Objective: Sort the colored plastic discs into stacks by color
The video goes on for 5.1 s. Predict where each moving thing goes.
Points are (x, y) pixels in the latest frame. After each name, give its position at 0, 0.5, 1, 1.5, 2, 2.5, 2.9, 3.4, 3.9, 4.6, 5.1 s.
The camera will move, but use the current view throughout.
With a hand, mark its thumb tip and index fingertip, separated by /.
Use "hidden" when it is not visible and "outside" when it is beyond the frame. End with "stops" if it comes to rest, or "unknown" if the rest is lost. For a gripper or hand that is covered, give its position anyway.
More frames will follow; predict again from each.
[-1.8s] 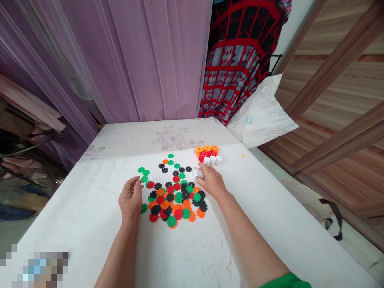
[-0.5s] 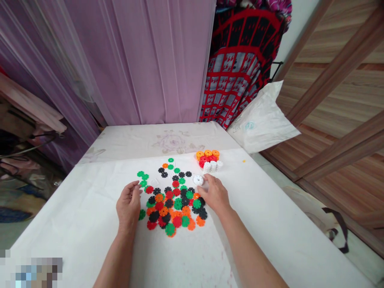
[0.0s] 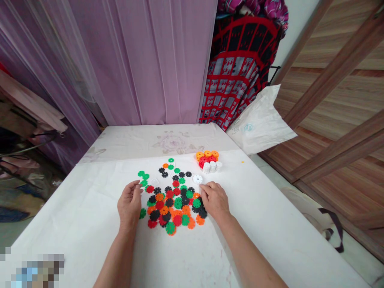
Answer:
short stack of white discs: (197, 179) (195, 171) (193, 169) stops
white disc: hidden hidden hidden hidden hidden hidden hidden (169, 175) (192, 178) (188, 158) (189, 158)
left hand: (138, 185)/(139, 182) (139, 185)/(139, 182) (139, 185)/(139, 182) (139, 185)/(139, 182) (143, 187)/(143, 183) (154, 185)/(151, 181) (164, 175)/(163, 174) (167, 176)/(166, 176) (184, 180)/(182, 180) (185, 157)/(181, 155) (179, 157)/(181, 157)
right hand: (203, 189)/(199, 188) (199, 181)/(196, 181) (195, 177)/(193, 179) (196, 176)/(193, 176) (200, 181)/(195, 179) (200, 181)/(194, 180) (199, 180)/(193, 180) (198, 179)/(192, 178) (192, 181)/(189, 178) (194, 179)/(189, 181) (194, 179)/(189, 181)

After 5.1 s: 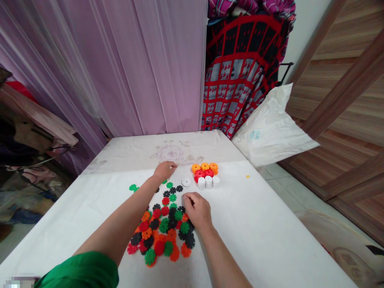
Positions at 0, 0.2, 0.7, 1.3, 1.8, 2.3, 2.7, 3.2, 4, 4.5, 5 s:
white disc: hidden hidden hidden hidden (173, 173) (175, 175) (177, 171) (185, 171) (183, 172) hidden hidden
left hand: (175, 169)/(178, 169) (165, 175)/(168, 176) (154, 183)/(157, 184) (161, 183)/(161, 179) (172, 171)/(171, 173) (173, 180)/(174, 174) (178, 175)/(177, 172) (185, 176)/(183, 172) (182, 176)/(182, 172) (160, 193)/(162, 187) (162, 191)/(163, 186)

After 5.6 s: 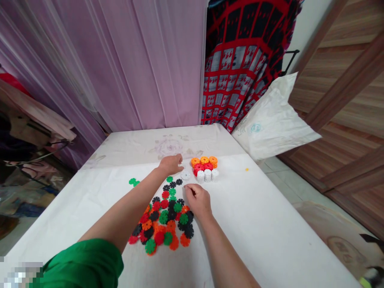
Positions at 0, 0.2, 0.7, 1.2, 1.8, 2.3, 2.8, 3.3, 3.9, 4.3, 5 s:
pile of mixed colored discs: (165, 219) (165, 219) (165, 219) (165, 219) (165, 219) (165, 219) (164, 218) (159, 221) (161, 218) (155, 214) (157, 206)
left hand: (182, 168)/(181, 163) (182, 168)/(182, 162) (182, 169)/(182, 163) (182, 169)/(181, 163) (179, 165)/(179, 162) (152, 201)/(155, 194) (161, 223)/(158, 201) (158, 221)/(157, 202) (144, 210)/(150, 200) (182, 249)/(181, 217) (153, 233)/(142, 207)
right hand: (187, 187)/(183, 189) (187, 187)/(182, 189) (188, 187)/(183, 189) (188, 187)/(182, 188) (187, 187)/(182, 188) (187, 187)/(184, 188) (188, 192)/(184, 188) (175, 195)/(171, 191) (174, 186)/(171, 183) (194, 196)/(192, 194) (184, 229)/(194, 246)

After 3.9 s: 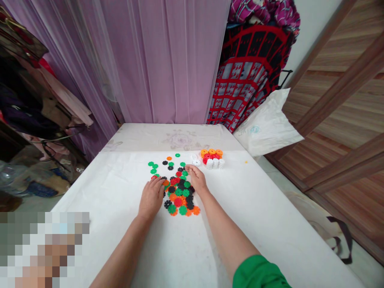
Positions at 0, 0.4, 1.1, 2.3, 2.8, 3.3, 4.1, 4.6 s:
pile of mixed colored discs: (178, 192) (174, 188) (174, 183) (173, 182) stops
orange disc: hidden hidden hidden hidden (185, 192) (186, 192) (195, 179) (196, 178)
left hand: (163, 186)/(165, 180) (196, 215)/(194, 193) (170, 204)/(160, 184) (162, 179)/(162, 173) (149, 176)/(150, 171) (149, 175)/(151, 173) stops
right hand: (188, 169)/(185, 167) (207, 175)/(204, 174) (200, 198)/(206, 211) (188, 189)/(184, 184) (190, 189)/(184, 189) (186, 195)/(185, 190) (196, 183)/(195, 178) (196, 182)/(195, 176)

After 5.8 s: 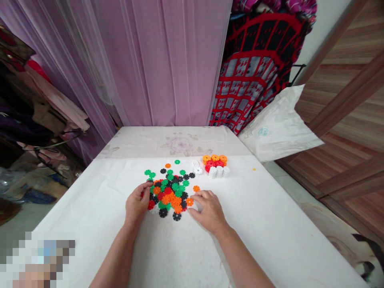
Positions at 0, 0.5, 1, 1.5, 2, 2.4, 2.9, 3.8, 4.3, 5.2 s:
orange disc: (190, 202) (190, 203) (190, 203) (201, 188) (197, 188) stops
right hand: (192, 208)/(189, 200) (192, 206)/(190, 200) (192, 205)/(189, 203) (201, 191)/(200, 188) (198, 190)/(196, 187) (198, 190)/(197, 188) (198, 190)/(197, 188) (193, 174)/(192, 178) (197, 175)/(193, 174) (201, 190)/(196, 189)

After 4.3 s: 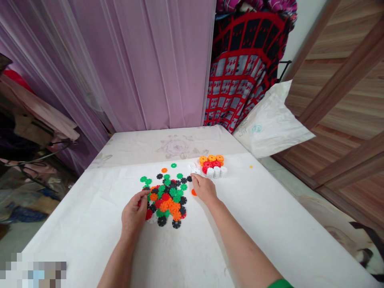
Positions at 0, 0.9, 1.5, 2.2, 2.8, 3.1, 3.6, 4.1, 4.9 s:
orange disc: hidden hidden hidden hidden (177, 208) (177, 208) (177, 208) (177, 208) (195, 191)
left hand: (145, 197)/(149, 193) (142, 197)/(146, 192) (144, 203)/(147, 197) (147, 207)/(151, 200) (152, 202)/(155, 195) (153, 200)/(156, 193) (155, 200)/(158, 193) stops
right hand: (195, 178)/(190, 177) (200, 193)/(195, 193) (199, 195)/(194, 194) (196, 196)/(192, 195) (182, 210)/(181, 205) (179, 211)/(180, 203) (178, 208)/(178, 203) (178, 209)/(179, 203) (196, 193)/(197, 190)

